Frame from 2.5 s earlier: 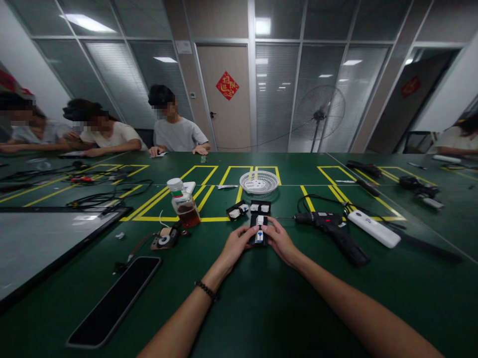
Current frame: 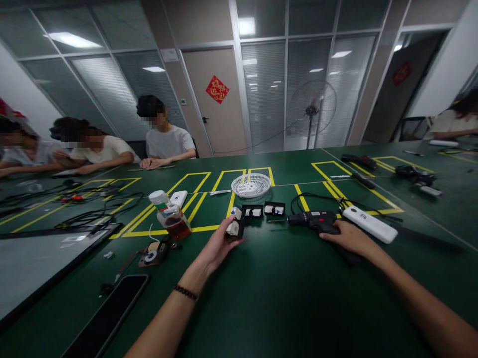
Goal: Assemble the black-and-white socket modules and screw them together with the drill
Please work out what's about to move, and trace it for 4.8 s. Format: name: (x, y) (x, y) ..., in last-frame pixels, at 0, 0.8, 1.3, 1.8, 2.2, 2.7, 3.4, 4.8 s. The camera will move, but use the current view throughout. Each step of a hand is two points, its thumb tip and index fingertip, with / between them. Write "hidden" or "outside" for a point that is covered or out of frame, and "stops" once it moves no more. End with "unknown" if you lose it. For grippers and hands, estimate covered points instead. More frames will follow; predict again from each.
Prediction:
black-and-white socket module: (235, 224) (237, 233) (239, 236) (233, 232) (234, 229) (230, 227) (230, 229) (226, 228)
black cordless drill: (326, 225) (328, 218) (325, 216) (318, 233) (313, 246) (321, 243) (313, 245) (309, 248)
left hand: (234, 219)/(240, 219) (236, 227)/(244, 228) (236, 229)/(246, 232) (234, 230)/(239, 231) (237, 231)/(238, 227) (235, 230)/(234, 226) (235, 230)/(232, 222) (236, 233)/(222, 221)
right hand: (325, 234)/(331, 230) (328, 214)/(319, 215) (323, 215)/(308, 208) (314, 237)/(299, 239) (302, 250)/(290, 257) (310, 247)/(297, 243) (304, 251)/(291, 250) (302, 254)/(291, 259)

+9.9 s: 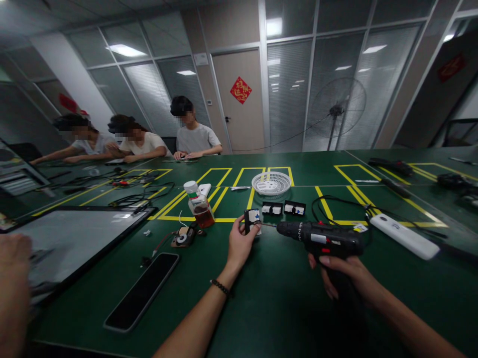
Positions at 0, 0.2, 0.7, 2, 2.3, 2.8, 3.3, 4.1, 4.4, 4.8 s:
black-and-white socket module: (252, 221) (253, 221) (251, 221) (252, 221) (252, 221) (252, 222) (249, 222) (246, 220) (251, 222) (264, 230)
black cordless drill: (334, 251) (333, 250) (333, 251) (332, 251) (332, 251) (332, 250) (340, 243) (364, 239) (363, 240) (367, 244)
left hand: (258, 224)/(249, 215) (259, 225)/(249, 215) (258, 227)/(245, 214) (259, 227)/(247, 215) (259, 227)/(247, 215) (259, 227)/(247, 216) (253, 221)/(249, 218) (249, 220)/(248, 218) (252, 221)/(255, 220) (266, 227)/(270, 227)
right hand: (324, 258)/(313, 262) (323, 257)/(312, 261) (323, 258)/(313, 265) (322, 256)/(316, 268) (322, 256)/(315, 269) (321, 255)/(315, 267) (331, 243)/(319, 251) (362, 238)/(363, 253) (361, 235)/(378, 244) (283, 224)/(282, 217)

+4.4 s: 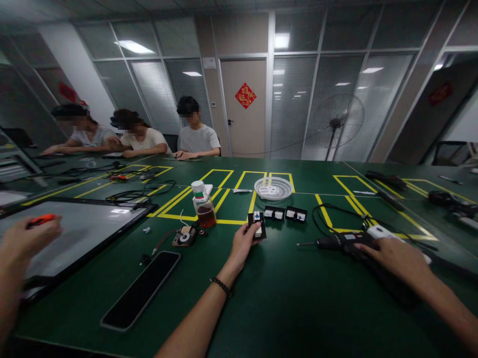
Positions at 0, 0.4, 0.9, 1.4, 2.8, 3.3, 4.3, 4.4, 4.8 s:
black-and-white socket module: (257, 225) (269, 234) (276, 238) (275, 241) (273, 239) (256, 219) (280, 237) (280, 238) (278, 230)
left hand: (258, 224)/(260, 223) (272, 231)/(275, 231) (279, 237)/(280, 234) (275, 233)/(280, 237) (275, 237)/(277, 238) (260, 220)/(258, 217) (273, 248)/(281, 226) (274, 247)/(280, 225) (283, 241)/(274, 218)
right hand: (361, 243)/(376, 253) (290, 228)/(288, 222) (284, 234)/(282, 234) (284, 235)/(282, 236) (285, 233)/(279, 236) (322, 241)/(313, 242) (320, 244)/(313, 243) (319, 246)/(312, 244) (301, 242)/(294, 239)

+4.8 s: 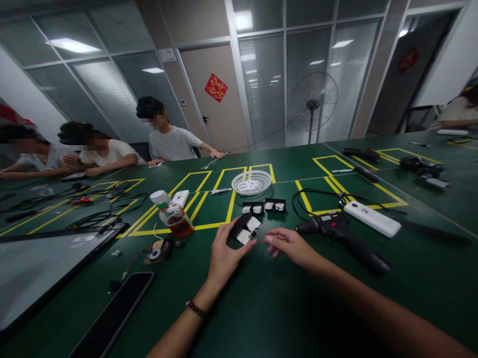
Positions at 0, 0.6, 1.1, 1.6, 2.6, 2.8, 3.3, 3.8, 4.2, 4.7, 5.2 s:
black-and-white socket module: (246, 230) (248, 232) (232, 228) (232, 230) (242, 236) (244, 236) (244, 236) (244, 234) (230, 227) (238, 231) (244, 233)
left hand: (252, 240)/(241, 218) (249, 243)/(242, 220) (237, 233)/(230, 223) (236, 234)/(231, 224) (249, 246)/(249, 232) (251, 248)/(249, 232) (251, 246)/(250, 234) (245, 234)/(251, 230) (228, 226)/(235, 224) (239, 233)/(241, 227) (248, 237)/(243, 227)
right hand: (269, 238)/(264, 236) (252, 243)/(251, 245) (259, 252)/(252, 238) (255, 257)/(258, 249) (252, 239)/(249, 232) (252, 240)/(248, 236) (254, 241)/(245, 235) (253, 239)/(246, 231) (264, 247)/(263, 245) (266, 239)/(262, 241) (258, 239)/(256, 238)

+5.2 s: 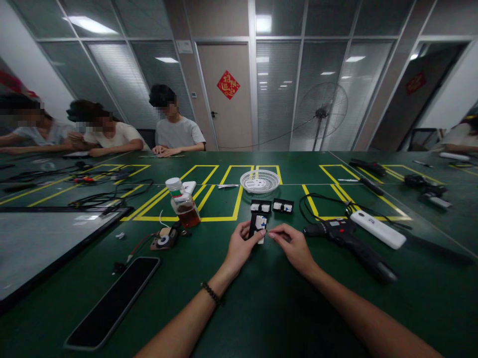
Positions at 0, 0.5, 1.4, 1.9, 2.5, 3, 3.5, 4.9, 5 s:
left hand: (263, 232)/(256, 222) (265, 235)/(258, 222) (268, 237)/(263, 226) (267, 236)/(264, 225) (259, 229)/(260, 226) (258, 229)/(260, 226) (266, 236)/(260, 223) (270, 243)/(265, 226) (271, 243)/(265, 226)
right hand: (274, 234)/(271, 234) (273, 235)/(273, 231) (273, 235)/(276, 233) (273, 235)/(275, 232) (276, 234)/(275, 230) (273, 244)/(271, 246) (278, 231)/(275, 230) (275, 238)/(269, 240) (275, 240)/(271, 241)

